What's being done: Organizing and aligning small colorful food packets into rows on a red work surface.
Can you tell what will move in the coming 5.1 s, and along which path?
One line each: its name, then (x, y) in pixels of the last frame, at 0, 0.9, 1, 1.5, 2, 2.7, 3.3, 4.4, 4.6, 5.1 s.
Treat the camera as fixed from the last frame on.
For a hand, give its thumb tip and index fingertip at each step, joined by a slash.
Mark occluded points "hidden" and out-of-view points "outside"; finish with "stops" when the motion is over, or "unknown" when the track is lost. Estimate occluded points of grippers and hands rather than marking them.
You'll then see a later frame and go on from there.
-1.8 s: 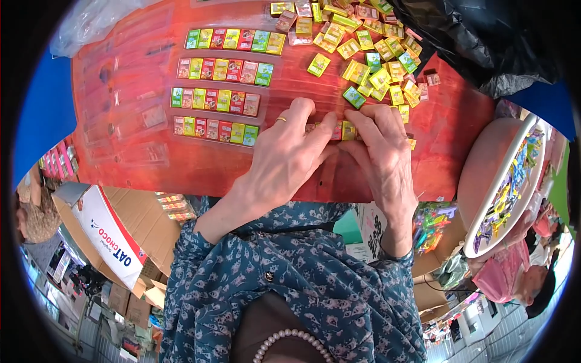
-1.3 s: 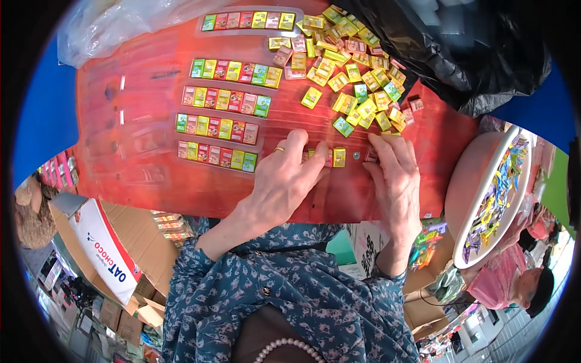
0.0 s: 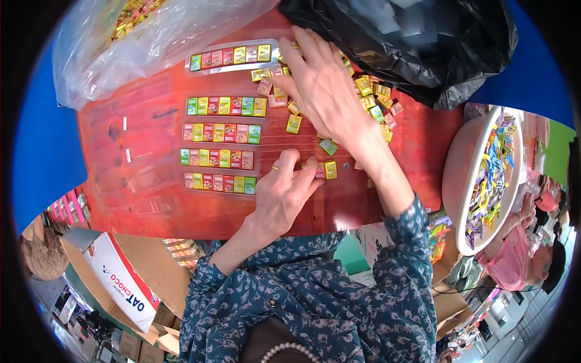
row of yellow and red packets: (319, 171) (334, 170) (333, 169) (343, 171) (331, 166) (321, 168) (326, 172) (144, 96) (149, 85) (152, 90)
left hand: (315, 182)/(315, 160) (324, 181)/(322, 159) (324, 179)/(321, 158) (328, 180)/(330, 161) (316, 175)/(316, 158) (312, 185)/(312, 156) (311, 177)/(312, 167) (138, 109)/(135, 95) (141, 95)/(140, 81) (143, 98)/(141, 84)
right hand: (273, 80)/(288, 42) (334, 100)/(331, 81) (300, 80)/(293, 57) outside (224, 45)/(233, 28) (346, 174)/(352, 164) (332, 184)/(327, 156) (149, 102)/(148, 90) (156, 88)/(149, 78) (157, 94)/(151, 82)

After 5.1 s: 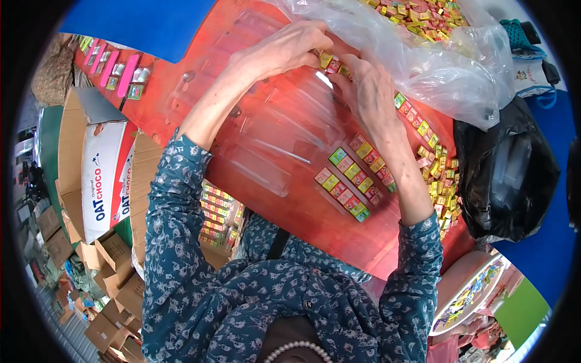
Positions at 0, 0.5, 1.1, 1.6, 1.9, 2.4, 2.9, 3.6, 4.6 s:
left hand: (316, 59)/(327, 48) (311, 55)/(316, 50) (305, 55)/(309, 51) (366, 118)/(371, 111) (412, 211)/(418, 208) (409, 216)/(414, 211) (415, 203)/(418, 197) (411, 216)/(412, 206) (314, 69)/(314, 69)
right hand: (335, 74)/(340, 59) (348, 74)/(347, 66) (342, 80)/(345, 78) (412, 211)/(414, 196) (441, 223)/(449, 214) (432, 220)/(437, 213) (429, 213)/(432, 210) (431, 214)/(439, 205) (432, 218)/(440, 208)

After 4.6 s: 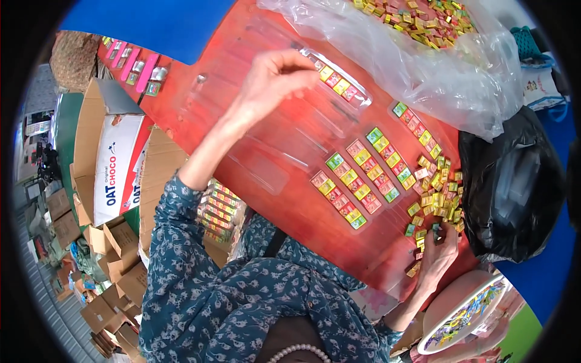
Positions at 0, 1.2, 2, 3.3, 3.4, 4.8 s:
green packet: (437, 228) hidden (355, 97) (356, 101) (356, 101) hidden
left hand: (315, 76)/(316, 76) (320, 69)/(315, 59) (312, 64)/(305, 55) (353, 93)/(359, 85) (352, 92)/(359, 85) (324, 100)/(338, 87)
right hand: (434, 231)/(442, 222) (368, 107)/(361, 96) (366, 118)/(368, 115) (346, 108)/(351, 90) (346, 107)/(351, 90) (373, 112)/(356, 97)

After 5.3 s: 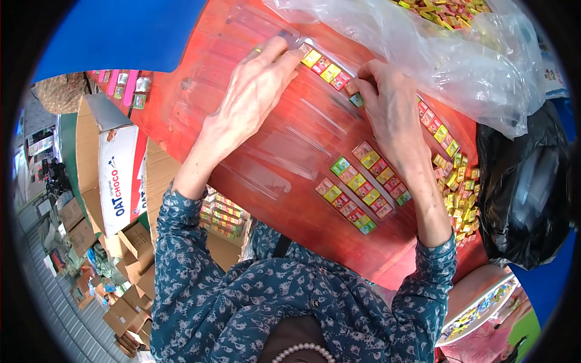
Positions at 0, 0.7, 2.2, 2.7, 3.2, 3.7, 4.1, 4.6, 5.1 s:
green packet: (357, 100) hidden (326, 111) (327, 106) (325, 100) (323, 106) stops
left hand: (292, 73)/(302, 53) (294, 74)/(298, 59) (301, 98)/(313, 80) (310, 101)/(317, 87) (312, 100)/(318, 91) (417, 157)/(425, 146) (427, 180)/(437, 177) outside outside
right hand: (359, 81)/(364, 81) (369, 105)/(370, 100) (331, 102)/(330, 93) (352, 110)/(352, 102) (350, 160)/(354, 147) (417, 184)/(452, 160) (424, 191)/(452, 167) (438, 55)/(442, 37) outside

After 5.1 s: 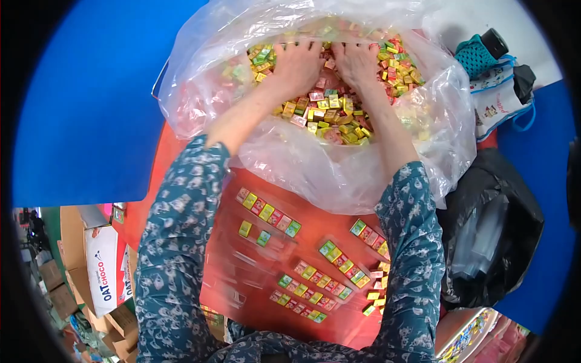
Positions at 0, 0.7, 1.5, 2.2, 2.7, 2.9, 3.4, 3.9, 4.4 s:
handful of mixed packets: hidden hidden hidden (295, 67) (372, 172) (408, 240) (403, 264) (390, 259) (390, 259)
left hand: (316, 57)/(312, 40) (303, 44)/(306, 52) (282, 45)/(277, 50) (295, 42)/(291, 44) (330, 56)/(340, 66) (432, 231)/(432, 223) (416, 271)/(417, 265) (377, 295)/(389, 285) (355, 300)/(365, 296)
right hand: (331, 44)/(335, 30) (308, 30)/(311, 34) (314, 56)/(325, 58) (308, 46)/(302, 57) (371, 81)/(358, 79) (437, 246)/(426, 236) (407, 276)/(414, 268) (406, 295)/(416, 290) (390, 297)/(395, 293)

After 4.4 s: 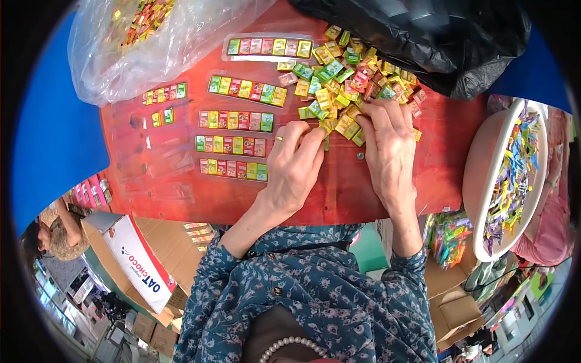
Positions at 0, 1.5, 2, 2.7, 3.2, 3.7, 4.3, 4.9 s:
green packet: (326, 142) (326, 153) (327, 156) (327, 156) (327, 156) (327, 156) (327, 156) hidden
left hand: (318, 145)/(320, 131) (323, 159)/(316, 142) (321, 138)/(331, 122) (316, 140)/(323, 121) (321, 144)/(329, 130) (316, 145)/(323, 129) (328, 146)/(335, 129) (332, 151)/(344, 131)
right hand: (364, 121)/(364, 111) (347, 152)/(339, 126) (347, 146)/(347, 118) (360, 156)/(368, 131) (355, 155)/(359, 133) (352, 150)/(356, 136) (358, 145)/(362, 131) (357, 157)/(362, 131)

